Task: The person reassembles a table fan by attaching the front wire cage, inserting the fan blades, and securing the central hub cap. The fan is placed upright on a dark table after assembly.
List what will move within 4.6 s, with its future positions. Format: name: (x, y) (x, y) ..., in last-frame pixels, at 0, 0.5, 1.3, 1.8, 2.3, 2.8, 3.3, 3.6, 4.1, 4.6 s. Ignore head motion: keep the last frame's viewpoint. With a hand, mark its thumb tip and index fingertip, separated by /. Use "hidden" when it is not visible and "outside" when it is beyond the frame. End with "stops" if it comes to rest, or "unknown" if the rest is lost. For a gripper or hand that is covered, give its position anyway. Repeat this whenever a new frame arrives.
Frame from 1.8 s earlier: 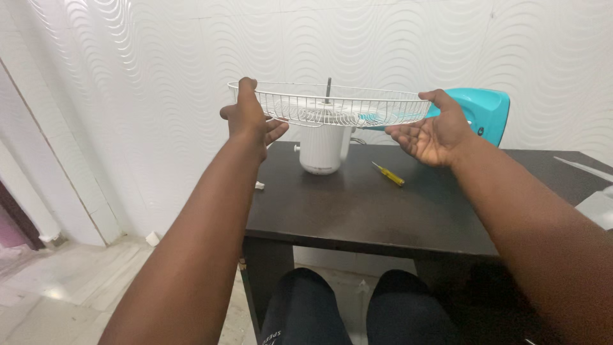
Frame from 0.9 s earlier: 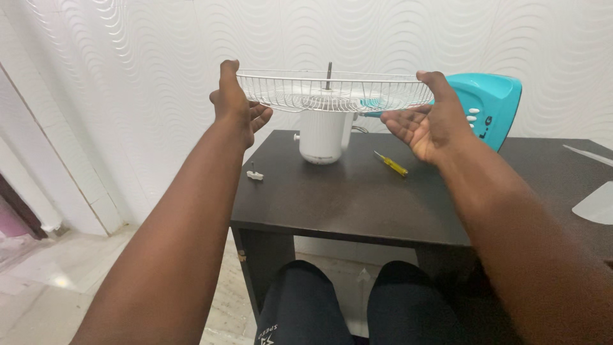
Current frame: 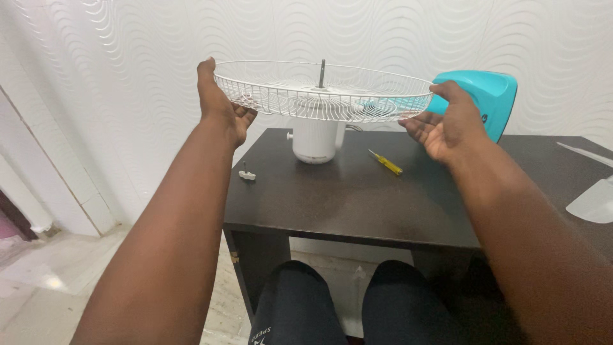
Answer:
left hand: (210, 59)/(228, 84) (211, 56)/(229, 75) (219, 62)/(229, 85) (214, 65)/(228, 84) (216, 62)/(217, 81) (220, 79)/(225, 90) (219, 77)/(226, 96) (193, 83)/(218, 103) (316, 146)/(313, 155) (351, 156)/(341, 157)
right hand: (436, 85)/(427, 101) (412, 93)/(428, 90) (391, 85)/(421, 95) (397, 89)/(406, 106) (431, 71)/(442, 86) (373, 88)/(388, 98) (376, 78)/(383, 108) (443, 61)/(433, 60) (439, 153)/(443, 161) (468, 166)/(488, 168)

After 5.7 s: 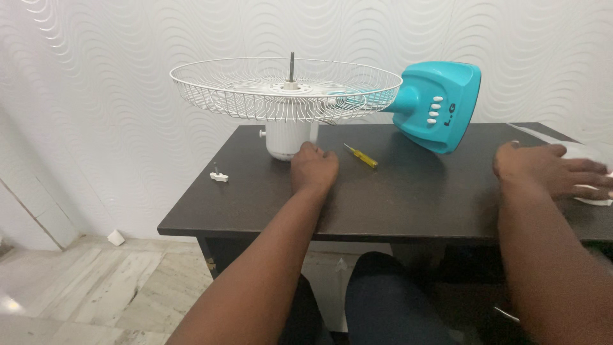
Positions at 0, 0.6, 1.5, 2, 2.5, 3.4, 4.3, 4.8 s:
white plastic lock nut: (596, 198) (534, 158) (379, 59) (335, 113) (321, 82) (277, 85) (275, 92) (282, 91)
translucent white fan blades: (584, 153) (553, 146) (553, 146) (553, 146) hidden hidden hidden hidden
left hand: (329, 154)/(318, 153) (329, 154)/(320, 154) (387, 163)/(381, 168) (275, 89)/(268, 83) (274, 108)/(268, 92) (273, 107)/(276, 74) (273, 107)/(271, 87) (272, 109)/(274, 82)
right hand: (523, 150)/(574, 157) (442, 174)/(473, 166) (378, 62)/(394, 49) (340, 117)/(341, 109) (319, 75)/(318, 66) (291, 88)/(289, 79) (294, 86)/(295, 85) (300, 86)/(301, 85)

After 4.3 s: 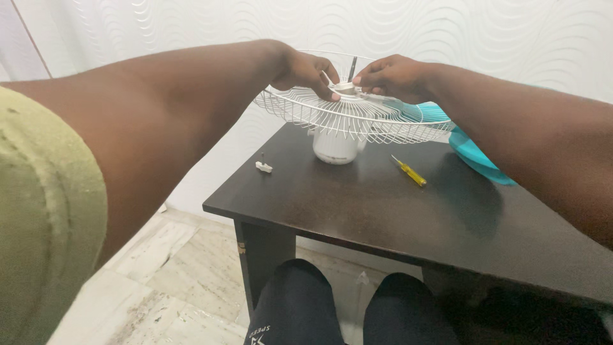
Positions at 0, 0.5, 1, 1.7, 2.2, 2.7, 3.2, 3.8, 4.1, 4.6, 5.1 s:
left hand: (336, 103)/(334, 85) (334, 105)/(338, 79) (334, 106)/(340, 80) (334, 106)/(341, 74) (337, 108)/(343, 77) (347, 100)/(341, 80) (345, 99)/(344, 77) (340, 93)/(341, 76) (336, 88)/(343, 78) (337, 93)/(341, 77) (328, 88)/(337, 76)

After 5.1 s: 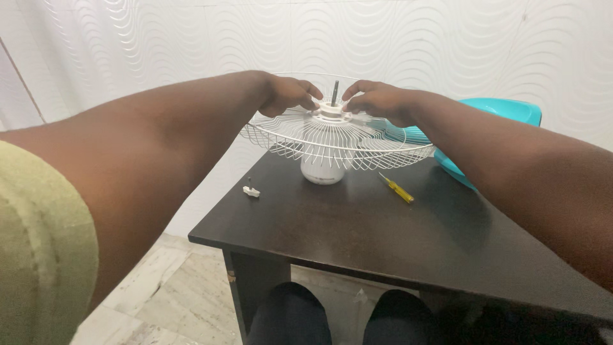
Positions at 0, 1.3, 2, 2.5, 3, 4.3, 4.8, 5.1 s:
left hand: (313, 111)/(321, 98) (322, 105)/(316, 102) (315, 113)/(321, 105) (327, 111)/(323, 103) (318, 110)/(320, 102) (302, 118)/(324, 108) (320, 103)/(317, 101) (308, 110)/(320, 102)
right hand: (347, 113)/(345, 105) (349, 125)/(339, 108) (343, 119)/(340, 105) (345, 119)/(340, 110) (343, 126)/(343, 106) stops

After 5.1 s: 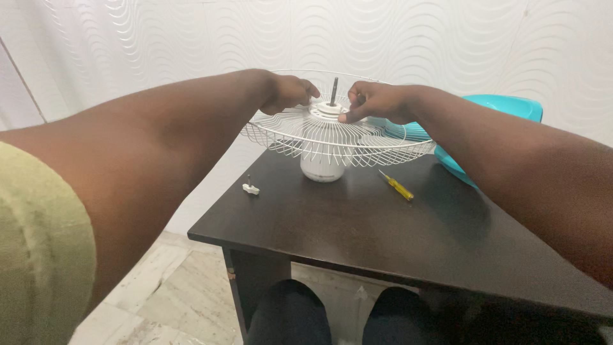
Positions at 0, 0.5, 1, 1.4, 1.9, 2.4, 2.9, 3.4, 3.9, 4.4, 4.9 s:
left hand: (308, 105)/(319, 96) (320, 112)/(318, 97) (312, 114)/(324, 99) (313, 113)/(325, 102) (319, 110)/(322, 103) (324, 114)/(321, 99) (325, 114)/(327, 100) (322, 112)/(327, 101) (320, 112)/(332, 97) (320, 110)/(323, 103) (319, 107)/(320, 98)
right hand: (341, 122)/(349, 105) (345, 122)/(346, 97) (344, 121)/(345, 103) (342, 121)/(342, 106) (344, 123)/(339, 101) (347, 122)/(347, 114) (352, 124)/(336, 100) (355, 122)/(345, 113) (355, 122)/(343, 106) (354, 123)/(339, 101) (353, 121)/(344, 105)

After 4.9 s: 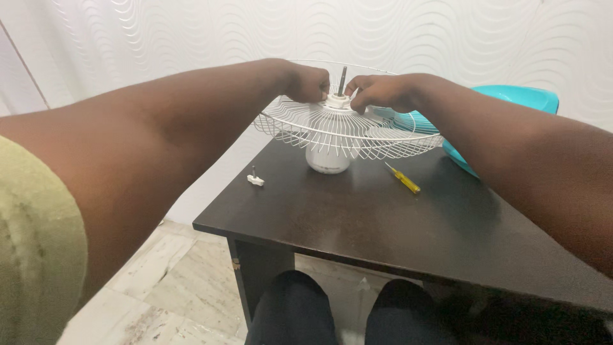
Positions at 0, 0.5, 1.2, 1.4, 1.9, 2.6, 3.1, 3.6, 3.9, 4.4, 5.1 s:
left hand: (323, 100)/(323, 91) (333, 107)/(318, 92) (328, 103)/(329, 92) (324, 101)/(333, 90) (323, 101)/(325, 93) (321, 101)/(320, 95) (322, 99)/(322, 91) (339, 105)/(314, 93) (339, 105)/(316, 96) (333, 105)/(324, 93) (328, 101)/(327, 91)

